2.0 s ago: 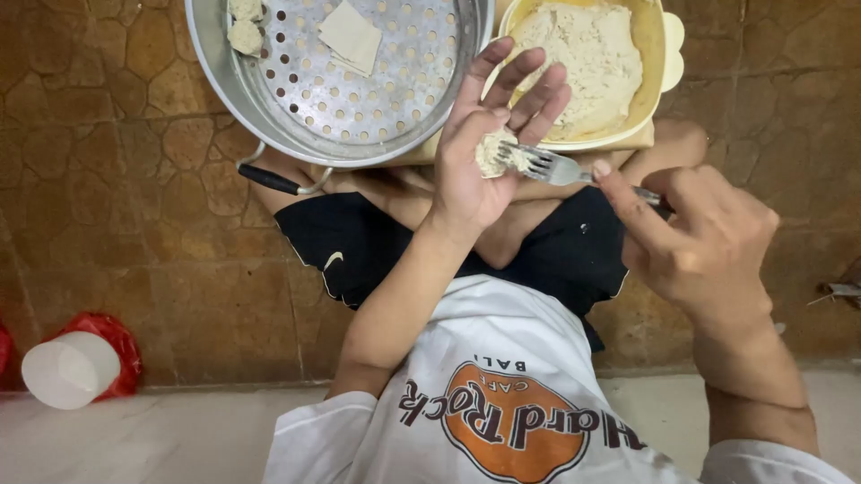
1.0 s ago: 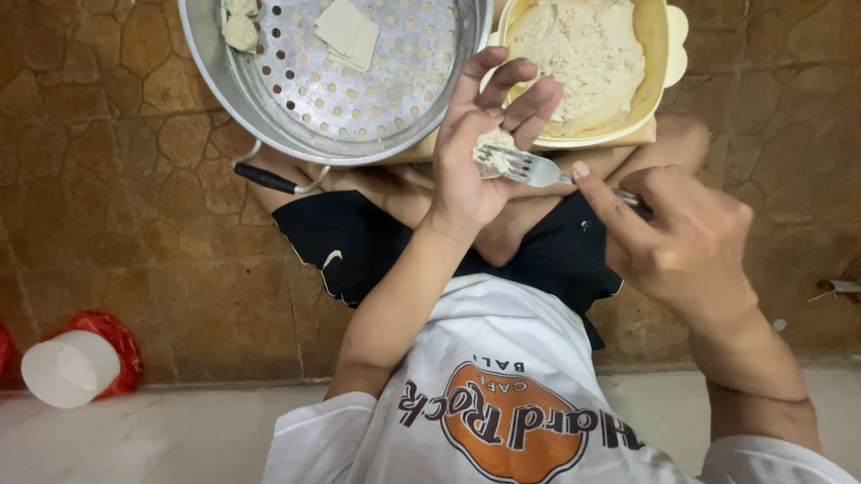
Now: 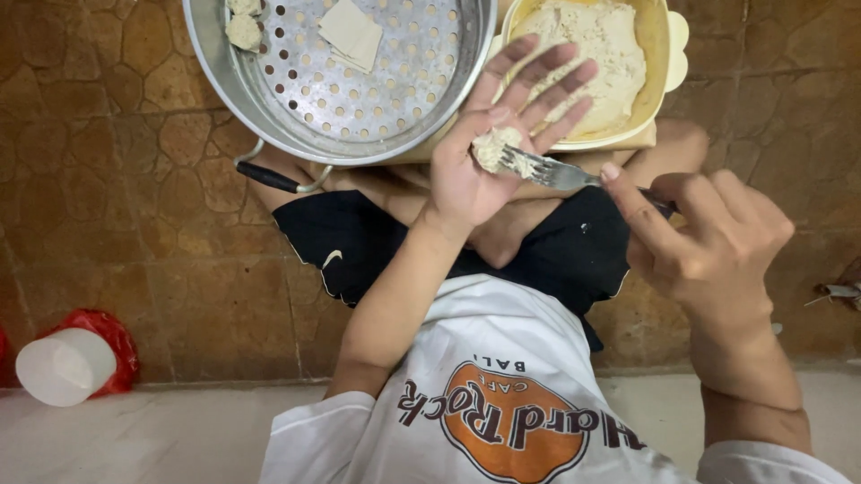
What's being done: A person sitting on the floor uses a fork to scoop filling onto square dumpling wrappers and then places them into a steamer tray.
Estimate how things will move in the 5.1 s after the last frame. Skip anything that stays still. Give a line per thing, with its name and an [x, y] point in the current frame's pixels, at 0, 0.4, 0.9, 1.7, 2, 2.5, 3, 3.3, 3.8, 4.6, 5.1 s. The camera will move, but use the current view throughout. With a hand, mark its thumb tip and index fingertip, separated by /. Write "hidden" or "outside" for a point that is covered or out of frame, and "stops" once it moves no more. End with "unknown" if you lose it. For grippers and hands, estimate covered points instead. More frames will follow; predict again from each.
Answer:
metal fork: [585, 179] [610, 164] [649, 82] [628, 87] [624, 88] [618, 91] [637, 94] [594, 141] [554, 152] [559, 152] [550, 153]
open-topped dumpling: [495, 149] [480, 139] [479, 140] [483, 142] [480, 137] [479, 135] [480, 131] [486, 137] [486, 143] [478, 153] [484, 153]
left hand: [513, 119]/[536, 40] [484, 94]/[506, 49] [463, 95]/[504, 55] [472, 100]/[511, 60] [466, 95]/[507, 54] [471, 94]/[505, 50] [477, 91]/[503, 48] [480, 93]/[513, 48] [492, 105]/[516, 45] [495, 124]/[504, 49] [495, 114]/[508, 48]
right hand: [660, 185]/[603, 163] [662, 176]/[639, 158] [682, 73]/[703, 96] [653, 79]/[662, 75] [642, 79]/[656, 90] [637, 84]/[653, 100] [660, 87]/[670, 97] [634, 137]/[643, 150] [597, 158]/[571, 142] [586, 150]/[573, 140] [570, 164]/[561, 146]

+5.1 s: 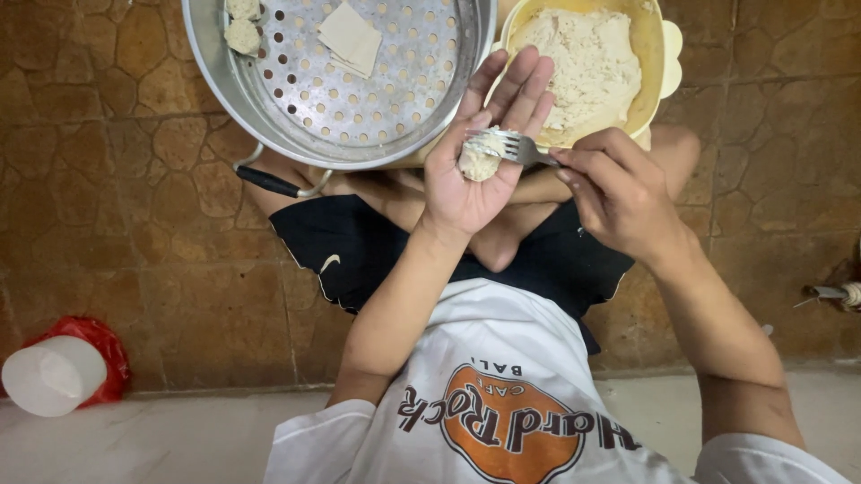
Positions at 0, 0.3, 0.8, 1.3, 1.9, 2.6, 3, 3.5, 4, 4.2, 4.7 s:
metal fork: [545, 157] [543, 162] [565, 162] [560, 179] [568, 183] [567, 183] [570, 184] [581, 182] [563, 188] [559, 181] [565, 175]
left hand: [490, 119]/[502, 54] [484, 122]/[489, 51] [472, 109]/[483, 53] [486, 130]/[501, 68] [485, 125]/[515, 80] [473, 116]/[511, 78] [438, 113]/[505, 73] [494, 117]/[501, 61] [504, 126]/[511, 64] [499, 125]/[506, 63] [491, 125]/[511, 49]
right hand: [564, 168]/[556, 151] [566, 171]/[563, 163] [593, 173]/[588, 160] [614, 188]/[576, 163] [627, 186]/[594, 166] [623, 201]/[590, 172] [624, 199]/[588, 173] [641, 180]/[608, 165] [626, 190]/[586, 168] [615, 189]/[580, 163] [631, 173]/[590, 153]

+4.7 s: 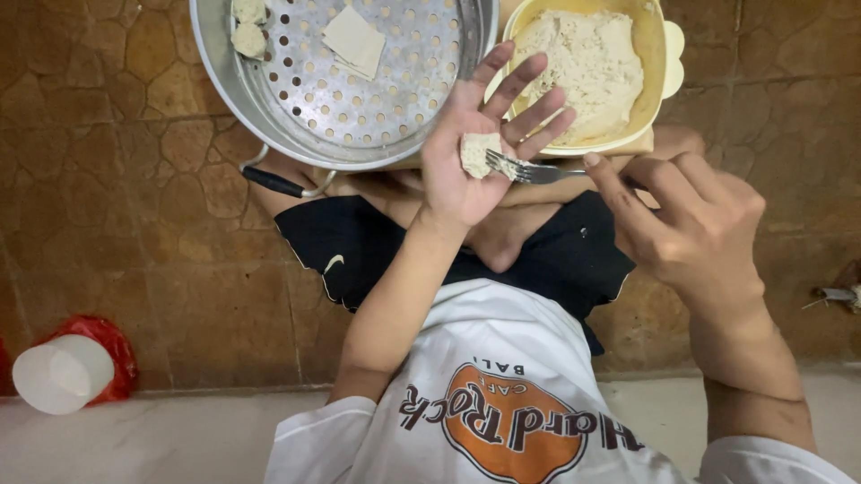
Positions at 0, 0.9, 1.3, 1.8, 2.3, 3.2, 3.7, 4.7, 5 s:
metal fork: [565, 173] [579, 177] [571, 187] [570, 186] [577, 168] [631, 74] [620, 76] [622, 103] [572, 144]
open-topped dumpling: [479, 153] [489, 160] [477, 159] [474, 158] [485, 146] [475, 145] [472, 143] [471, 135] [489, 151]
left hand: [490, 125]/[510, 49] [501, 122]/[512, 69] [465, 106]/[495, 55] [487, 129]/[495, 57] [486, 126]/[505, 61] [449, 103]/[487, 62] [449, 100]/[486, 58] [453, 89]/[483, 49] [478, 102]/[512, 60]
right hand: [631, 171]/[589, 152] [637, 187]/[597, 159] [627, 196]/[587, 169] [622, 192]/[598, 178] [635, 166]/[598, 145] [658, 68]/[674, 73] [642, 64]/[659, 68] [641, 95]/[664, 123] [602, 133]/[619, 148]

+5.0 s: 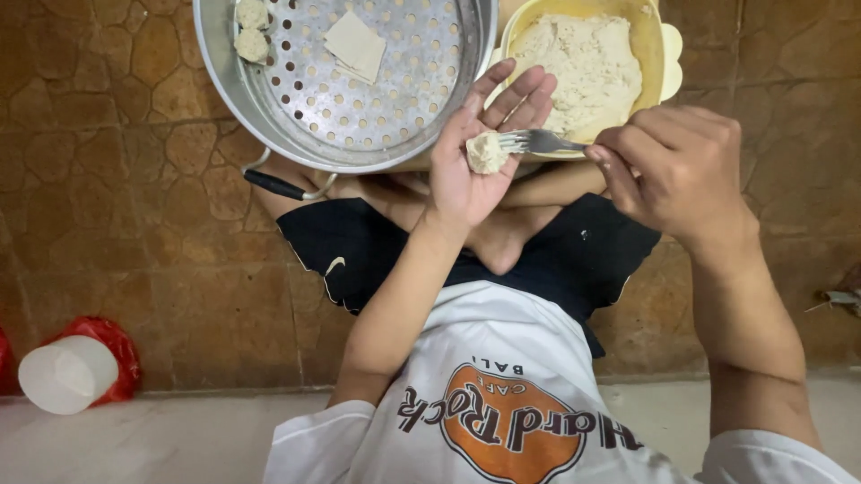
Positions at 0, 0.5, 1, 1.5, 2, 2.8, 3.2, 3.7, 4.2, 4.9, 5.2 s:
metal fork: [568, 145] [560, 141] [562, 152] [559, 154] [575, 151] [595, 160] [581, 166] [593, 169] [588, 180] [568, 189] [584, 182]
left hand: [476, 104]/[509, 64] [471, 104]/[497, 67] [470, 111]/[489, 63] [481, 122]/[483, 58] [479, 126]/[479, 61] [495, 126]/[503, 64] [472, 110]/[505, 73] [472, 112]/[495, 72] [475, 115]/[503, 78] [481, 110]/[519, 79] [480, 116]/[519, 84]
right hand: [597, 135]/[614, 149] [617, 151]/[579, 128] [621, 155]/[581, 127] [614, 163]/[581, 136] [615, 162]/[592, 132] [648, 164]/[609, 148] [635, 162]/[592, 146] [649, 172]/[609, 156] [645, 164]/[599, 158] [648, 182]/[579, 165] [644, 166]/[592, 159]

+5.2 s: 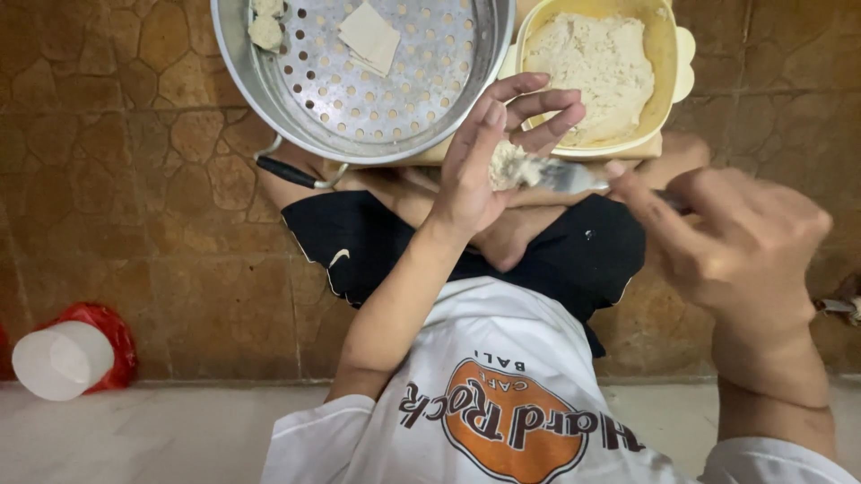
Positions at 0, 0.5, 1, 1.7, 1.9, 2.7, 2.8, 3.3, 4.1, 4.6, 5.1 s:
metal fork: [601, 184] [585, 181] [605, 170] [596, 176] [593, 174] [590, 182] [597, 173] [581, 183] [599, 188] [600, 167] [587, 184]
open-topped dumpling: [506, 165] [508, 166] [509, 155] [504, 153] [505, 156] [500, 157] [508, 149] [497, 154] [492, 154] [501, 149] [489, 154]
left hand: [500, 112]/[540, 81] [494, 109]/[550, 85] [462, 104]/[532, 56] [508, 106]/[513, 55] [514, 108]/[520, 58] [492, 108]/[503, 55] [499, 128]/[513, 47] [495, 100]/[503, 56] [490, 108]/[489, 66] [492, 117]/[533, 52] [499, 106]/[510, 55]
right hand: [664, 170]/[611, 161] [645, 177]/[597, 159] [661, 168]/[624, 153] [655, 169]/[613, 156] [635, 173]/[610, 155] [652, 186]/[606, 161] [655, 168]/[613, 152] [636, 181]/[597, 161] [645, 184]/[616, 177] [668, 166]/[611, 144] [648, 183]/[601, 164]

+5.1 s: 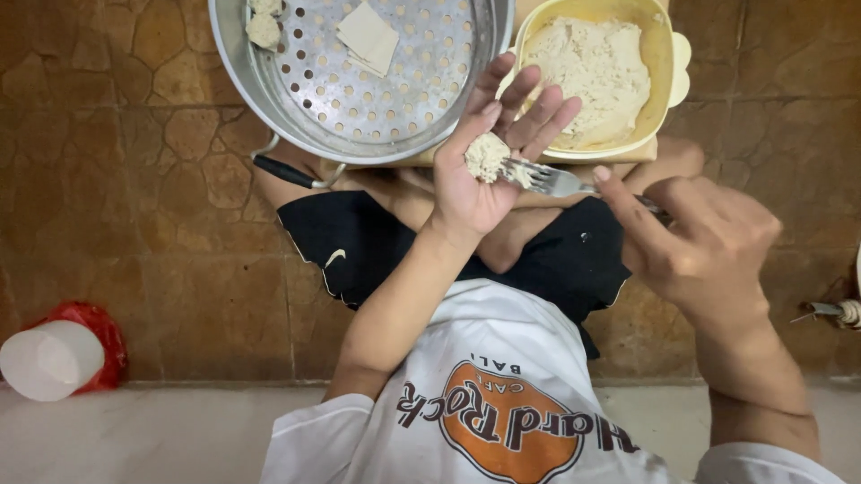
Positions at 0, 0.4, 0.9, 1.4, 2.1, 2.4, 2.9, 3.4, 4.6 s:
metal fork: [584, 188] [584, 186] [585, 188] [587, 176] [674, 98] [653, 81] [636, 96] [651, 108] [575, 113]
open-topped dumpling: [487, 157] [494, 159] [495, 149] [501, 143] [503, 156] [505, 158] [507, 158] [511, 154] [463, 122]
left hand: [498, 110]/[508, 60] [505, 117]/[514, 65] [498, 95]/[517, 60] [511, 97]/[522, 46] [505, 120]/[518, 86] [508, 121]/[529, 84] [509, 120]/[530, 84] [515, 114]/[536, 79] [468, 71]/outside
right hand: [644, 188]/[598, 168] [657, 190]/[600, 165] [644, 200]/[601, 167] [641, 178]/[603, 157] [698, 91]/[714, 109] [672, 74]/[695, 83] [661, 84]/[685, 102] [670, 102]/[685, 120] [678, 115]/[644, 107]

